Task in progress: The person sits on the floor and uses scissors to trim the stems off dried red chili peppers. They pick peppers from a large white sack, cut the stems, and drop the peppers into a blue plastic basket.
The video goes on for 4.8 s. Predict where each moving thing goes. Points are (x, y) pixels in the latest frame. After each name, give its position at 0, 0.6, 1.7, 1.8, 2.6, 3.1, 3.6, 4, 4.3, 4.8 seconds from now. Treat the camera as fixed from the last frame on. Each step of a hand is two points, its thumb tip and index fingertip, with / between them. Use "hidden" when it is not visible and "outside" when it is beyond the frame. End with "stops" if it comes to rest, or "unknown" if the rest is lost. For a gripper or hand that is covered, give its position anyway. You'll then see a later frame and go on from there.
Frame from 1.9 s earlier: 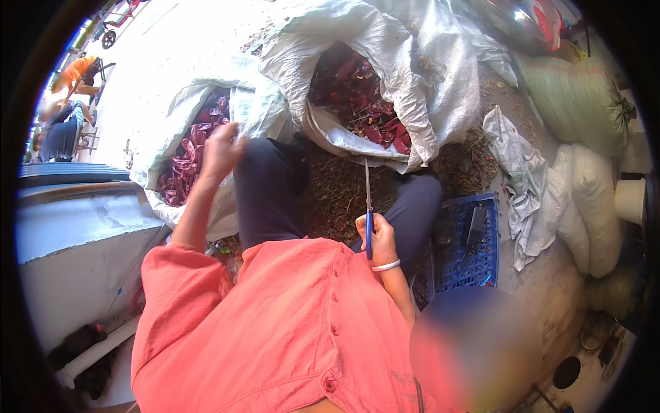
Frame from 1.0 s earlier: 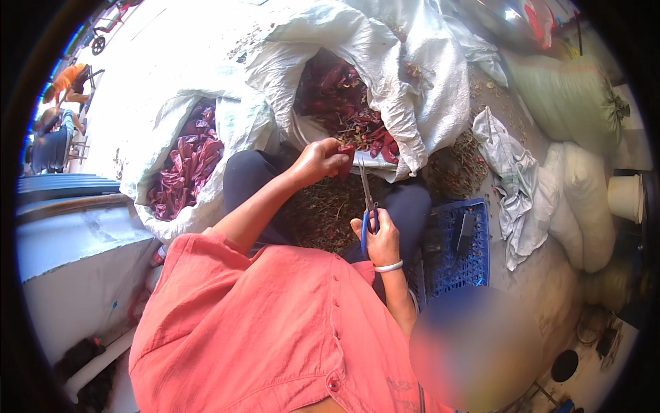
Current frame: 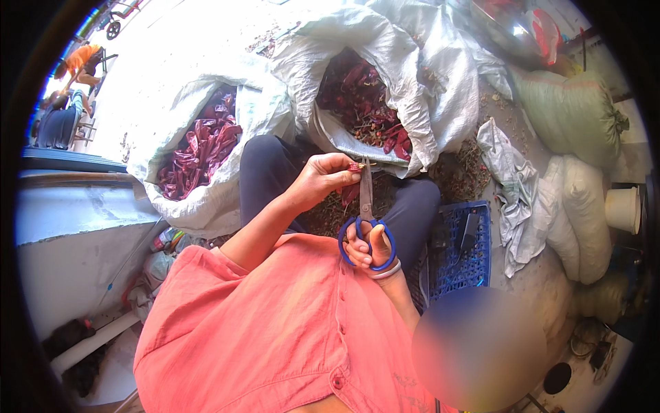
blue-handled scissors: (366, 214) (367, 216) (362, 219) (360, 220) (366, 197) (381, 201) (377, 191) (373, 199) (378, 205) (371, 218)
dried red chili pepper: (351, 184) (327, 193) (325, 196) (324, 196) hidden hidden hidden hidden hidden hidden
dried red chili pepper: hidden hidden hidden hidden hidden hidden (353, 126) (346, 151) (348, 158) (358, 168)
left hand: (356, 176)/(358, 176) (338, 187)/(337, 190) (337, 190)/(335, 191) (336, 191)/(335, 192) (250, 130)/(247, 123) (360, 98)/(349, 89) (355, 136)/(356, 131) (347, 156)/(354, 154) (343, 164)/(334, 148) (363, 173)/(368, 173)
right hand: (384, 226)/(351, 238) (361, 232)/(376, 222) (347, 236)/(372, 235) (345, 236)/(369, 237) (358, 209)/(358, 209) (370, 213)/(369, 211) (360, 204)/(380, 204) (358, 211)/(378, 214) (361, 218)/(382, 222) (373, 230)/(358, 237)

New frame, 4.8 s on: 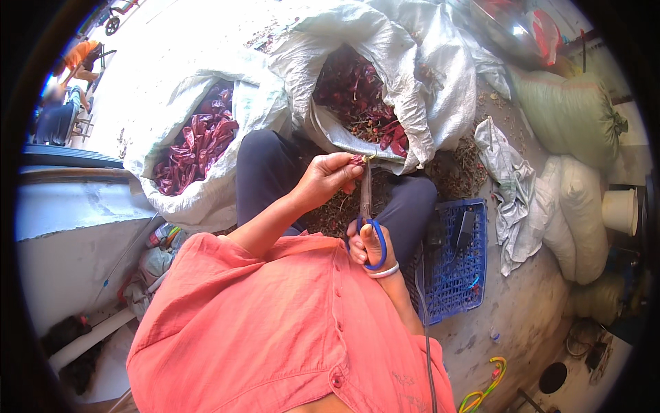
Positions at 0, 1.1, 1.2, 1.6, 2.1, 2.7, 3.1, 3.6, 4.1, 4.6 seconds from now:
blue-handled scissors: (366, 214) (365, 219) (366, 217) (356, 221) (356, 219) (350, 212) (393, 171) (406, 172) (401, 170) (398, 171)
dried red chili pepper: (354, 163) (342, 181) (339, 182) (332, 192) (331, 190) (315, 179) hidden hidden hidden hidden
left hand: (359, 168)/(363, 169) (349, 183)/(349, 192) (347, 185)/(346, 195) (340, 194)/(337, 202) (337, 191)/(336, 198) (316, 180)/(317, 183) (191, 140)/(184, 131) (371, 143)/(360, 112) (365, 137)/(357, 113) (351, 108)/(350, 103)
right hand: (367, 226)/(353, 233) (366, 233)/(355, 232) (351, 239)/(361, 222) (341, 233)/(361, 237) (343, 235)/(360, 231) (341, 220)/(343, 227) (395, 167)/(374, 176) (401, 171)/(388, 174) (395, 171)/(384, 176) (389, 173)/(379, 177)

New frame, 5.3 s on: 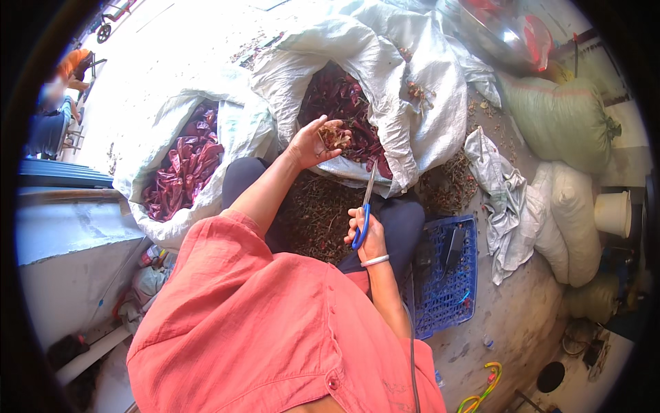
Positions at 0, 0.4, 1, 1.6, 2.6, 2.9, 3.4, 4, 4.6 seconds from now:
blue-handled scissors: (366, 203) (371, 201) (386, 204) (393, 207) (360, 216) (362, 235) (352, 248) (349, 249) (366, 247)
handful of chili stems and scraps: (333, 137) (330, 162) (321, 212) hidden hidden hidden hidden hidden hidden
dried red chili pepper: hidden hidden (372, 202) (366, 212) (346, 215) (333, 203) (340, 210) (344, 216) (330, 201)
left hand: (324, 117)/(342, 123) (317, 135)/(344, 145) (330, 185)/(349, 193) (326, 227)/(331, 212) (339, 243)/(351, 233) (329, 213)/(329, 213) (332, 226)/(331, 222) (332, 228)/(333, 225) (329, 219)/(334, 210)
right hand: (361, 209)/(350, 213) (353, 210)/(354, 209) (365, 207)/(367, 207) (369, 213)/(374, 213) (353, 230)/(347, 229) (347, 253)/(353, 240) (332, 275)/(360, 248) (339, 261)/(358, 263) (350, 266)/(374, 253)

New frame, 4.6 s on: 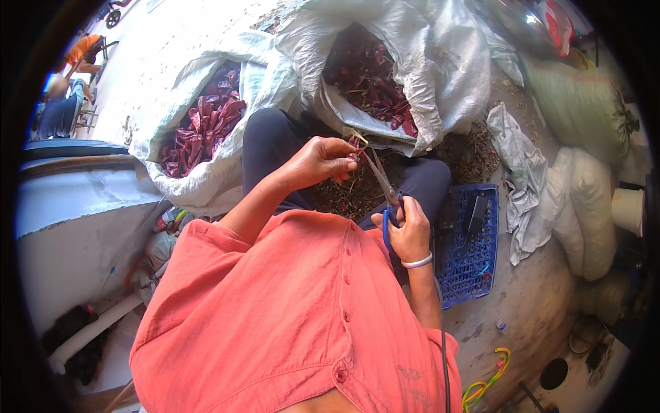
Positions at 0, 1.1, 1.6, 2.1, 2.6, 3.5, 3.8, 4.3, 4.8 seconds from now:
blue-handled scissors: (391, 198) (398, 189) (388, 200) (383, 202) (375, 201) (440, 150) (446, 153) (445, 151) (419, 163)
dried red chili pepper: (356, 148) (375, 167) (362, 136) (371, 143) (358, 149) hidden hidden hidden hidden
left hand: (355, 164)/(359, 157) (364, 160)/(368, 166) (359, 159)/(360, 150) (361, 162)/(363, 156) (355, 164)/(355, 161) (367, 118)/(369, 111) (412, 130)/(423, 117) (359, 91)/(358, 90) (346, 80)/(345, 83)
right hand: (374, 217)/(399, 205) (403, 208)/(373, 207) (375, 217)/(392, 203) (366, 216)/(386, 213) (361, 211)/(380, 221) (434, 145)/(419, 154) (439, 151)/(428, 157) (438, 149)/(426, 156) (423, 168)/(399, 170)

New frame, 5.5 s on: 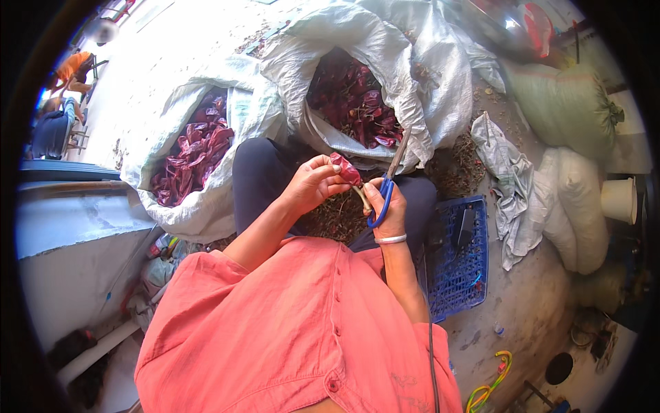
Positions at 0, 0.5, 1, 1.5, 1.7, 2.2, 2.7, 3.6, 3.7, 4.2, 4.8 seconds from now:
blue-handled scissors: (390, 177) (399, 182) (389, 208) (372, 222) (368, 229) (364, 223) (350, 231) (351, 226) (353, 229) (339, 233) (358, 224)
dried red chili pepper: (346, 170) (364, 200) (345, 190) (343, 194) (340, 195) (334, 196) (327, 203) (324, 202) (324, 201) (321, 186) hidden
left hand: (339, 167)/(336, 162) (358, 208)/(369, 190) (348, 181)/(360, 181) (349, 188)/(351, 196) (345, 188)/(347, 195) (339, 191)/(343, 195) (331, 198)/(330, 205) (329, 190)/(331, 197) (329, 190)/(331, 197) (325, 173)/(334, 172) (357, 128)/(349, 127)
right hand: (368, 185)/(370, 186) (378, 194)/(379, 193) (372, 222)/(383, 215) (360, 237)/(378, 230) (363, 240)/(361, 246) (347, 242)/(368, 231) (340, 244)/(353, 251) (342, 240)/(351, 242) (346, 235)/(346, 244) (335, 245)/(345, 252) (349, 236)/(348, 237)

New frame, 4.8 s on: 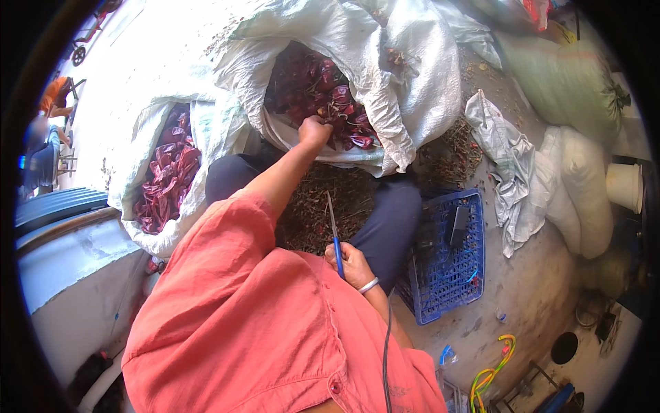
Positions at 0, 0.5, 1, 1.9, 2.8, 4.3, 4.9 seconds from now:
blue-handled scissors: (336, 237) (350, 214) (345, 233) (338, 240) (321, 239) (342, 228) (332, 246)
dried red chili pepper: (323, 117) (311, 166) (294, 192) (300, 208) hidden hidden hidden
left hand: (333, 125)/(324, 125) (310, 161)/(311, 159) (309, 200)/(306, 199) (310, 212)/(314, 210) (171, 167)/(163, 161) (312, 200)/(311, 197) (308, 206)/(312, 199)
right hand: (327, 253)/(327, 251) (331, 237)/(350, 225) (328, 264)/(352, 239) (326, 260)/(341, 244) (315, 258)/(323, 255) (330, 249)/(355, 233) (332, 261)/(320, 255)

